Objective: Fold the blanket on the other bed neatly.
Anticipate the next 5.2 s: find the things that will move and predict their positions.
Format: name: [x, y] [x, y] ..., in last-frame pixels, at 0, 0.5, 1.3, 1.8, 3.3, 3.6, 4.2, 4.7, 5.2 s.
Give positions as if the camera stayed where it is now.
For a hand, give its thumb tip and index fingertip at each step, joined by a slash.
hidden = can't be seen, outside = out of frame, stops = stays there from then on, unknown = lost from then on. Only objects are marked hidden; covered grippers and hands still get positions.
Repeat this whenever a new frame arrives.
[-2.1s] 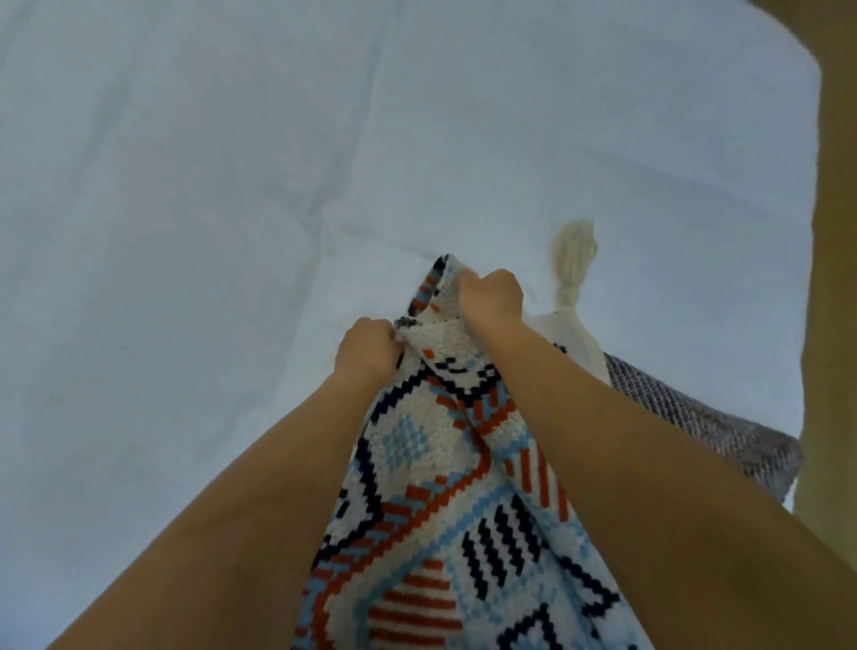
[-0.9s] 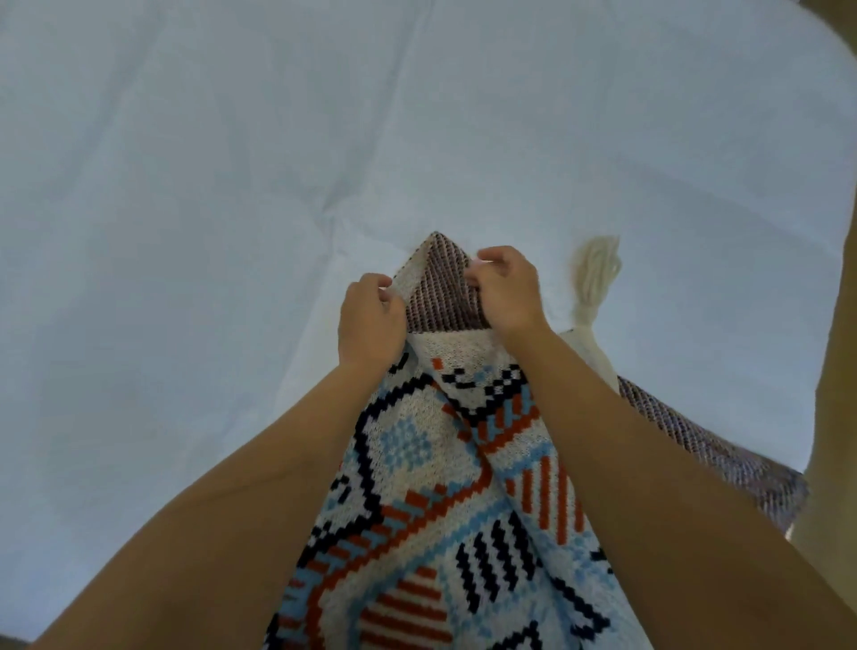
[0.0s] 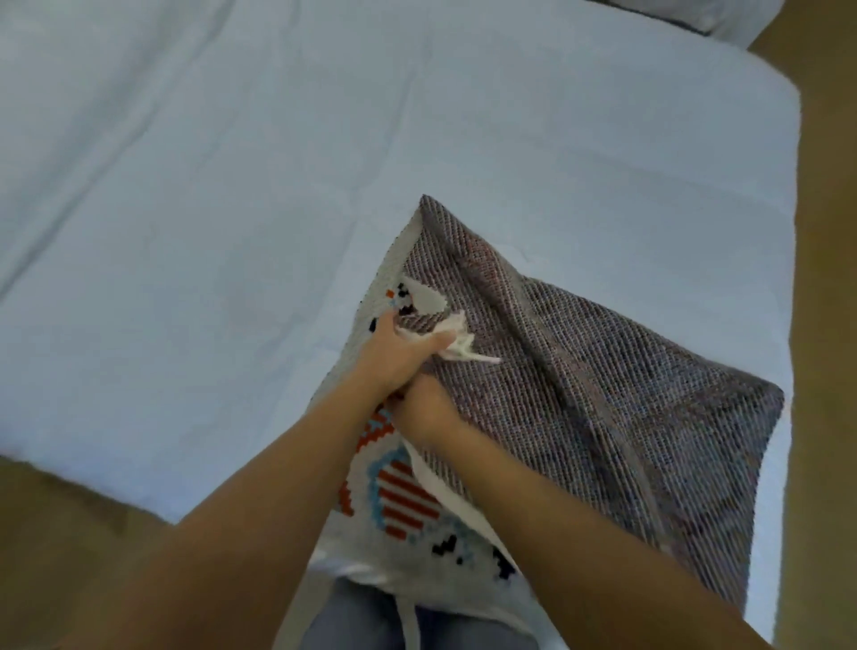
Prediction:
patterned knit blanket with tassels: [562, 429] [466, 478] [455, 469] [505, 467] [528, 447] [530, 431] [554, 441] [580, 452] [502, 429]
left hand: [451, 327]/[400, 319] [271, 490]/[264, 515] [198, 562]/[210, 568] [391, 575]/[399, 546] [560, 649]/[565, 599] outside/[579, 637] [703, 546]/[680, 525] [728, 491]/[708, 490] [527, 364]/[516, 376]
right hand: [388, 389]/[386, 380] [256, 555]/[263, 519] [261, 587]/[253, 529] [450, 593]/[455, 568] outside outside [713, 588]/[738, 601] [660, 576]/[671, 589] [453, 501]/[462, 500]

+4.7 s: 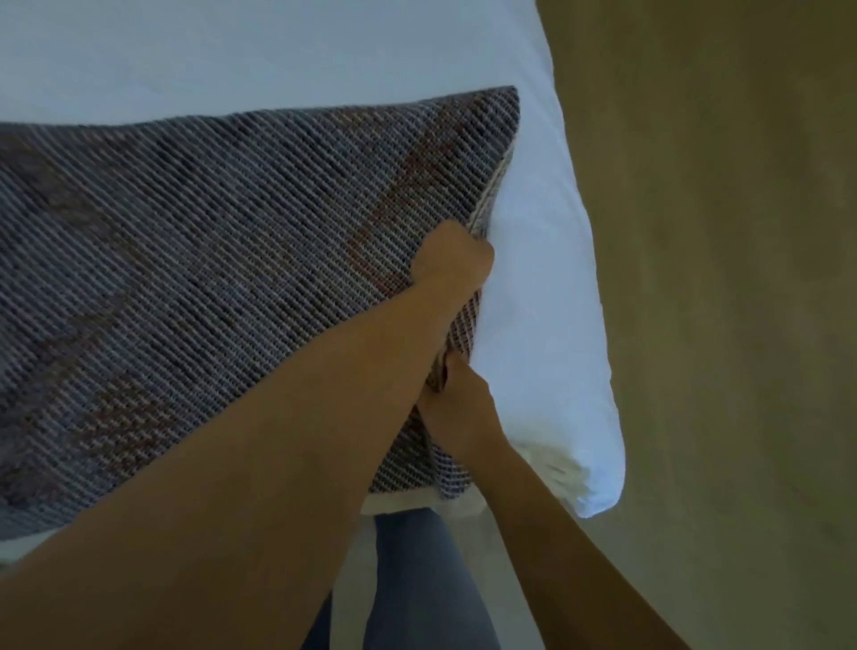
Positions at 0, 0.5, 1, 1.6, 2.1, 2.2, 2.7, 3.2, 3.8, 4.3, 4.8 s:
patterned knit blanket with tassels: [248, 288] [147, 313] [86, 329] [76, 322] [48, 323] [54, 321] [94, 309] [94, 298] [148, 307] [72, 335] [1, 460]
left hand: [472, 240]/[464, 252] [144, 218]/[145, 242] outside outside outside outside outside/[2, 152] [52, 163]/[29, 117] [69, 184]/[62, 127] outside outside
right hand: [413, 371]/[430, 378] [113, 424]/[136, 416] outside outside/[21, 513] outside outside [20, 180]/[38, 157] [52, 191]/[49, 138] [165, 178]/[210, 128] [130, 160]/[138, 130] [183, 482]/[133, 480]

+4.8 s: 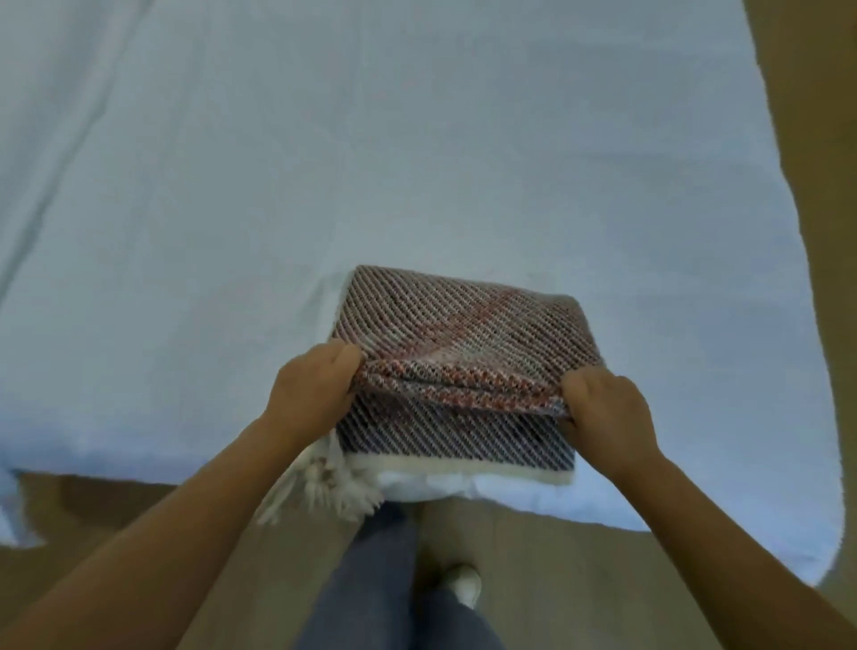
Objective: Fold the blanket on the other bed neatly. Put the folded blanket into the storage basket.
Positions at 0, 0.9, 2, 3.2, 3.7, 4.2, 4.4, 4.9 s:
patterned knit blanket with tassels: [462, 369] [452, 387] [453, 379] [463, 372] [455, 385] [460, 382] [457, 378] [455, 391]
left hand: [338, 392]/[340, 374] [495, 381]/[485, 335] [586, 416]/[549, 347] [432, 356]/[418, 316] [400, 386]/[380, 343] [393, 427]/[378, 381] [401, 417]/[378, 365] [401, 368]/[371, 350]
right hand: [580, 426]/[581, 408] [575, 354]/[574, 366] [565, 318]/[567, 325] [445, 354]/[461, 318] [504, 394]/[524, 361] [469, 428]/[485, 392] [484, 419]/[504, 388] [525, 393]/[553, 388]

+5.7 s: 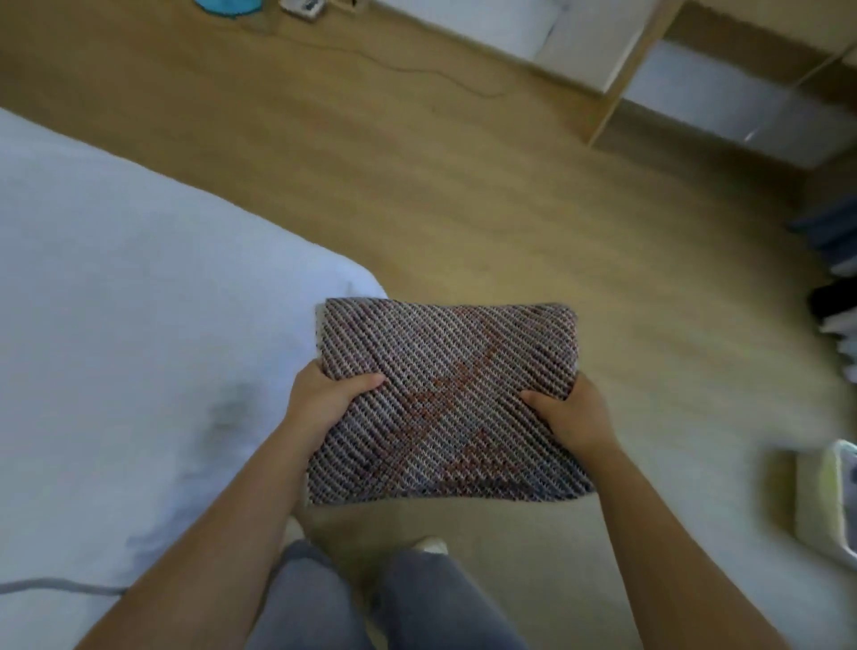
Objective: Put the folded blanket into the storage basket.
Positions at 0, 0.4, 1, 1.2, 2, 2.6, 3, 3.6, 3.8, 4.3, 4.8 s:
patterned knit blanket with tassels: [449, 399] [740, 426] outside outside outside outside outside outside outside outside outside
left hand: [387, 373]/[357, 360] [707, 353]/[678, 331] outside outside outside outside outside outside outside [825, 486]/outside outside
right hand: [519, 385]/[539, 370] [826, 470]/[843, 476] outside outside outside outside outside outside outside [826, 507]/[849, 522] outside

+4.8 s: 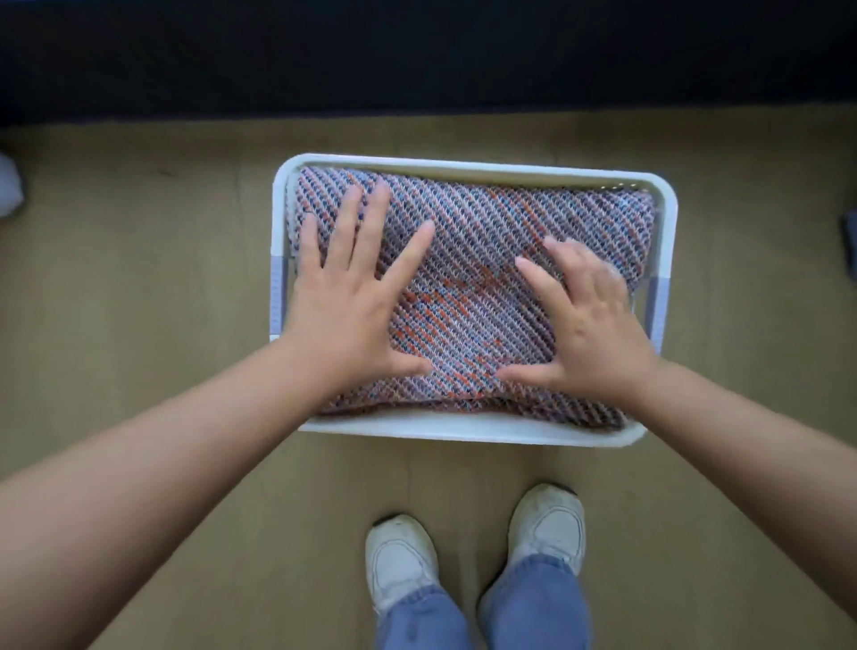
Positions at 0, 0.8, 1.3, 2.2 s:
patterned knit blanket with tassels: [469, 292] [468, 294] [463, 279] [457, 187]
white plastic storage basket: [471, 298] [471, 298] [466, 277] [456, 191]
left hand: [436, 367]/[425, 213] [422, 351]/[405, 232] [381, 392]/[376, 315] [410, 215]/[363, 133]
right hand: [499, 370]/[521, 257] [529, 337]/[539, 250] [638, 378]/[648, 376] [488, 211]/[498, 146]

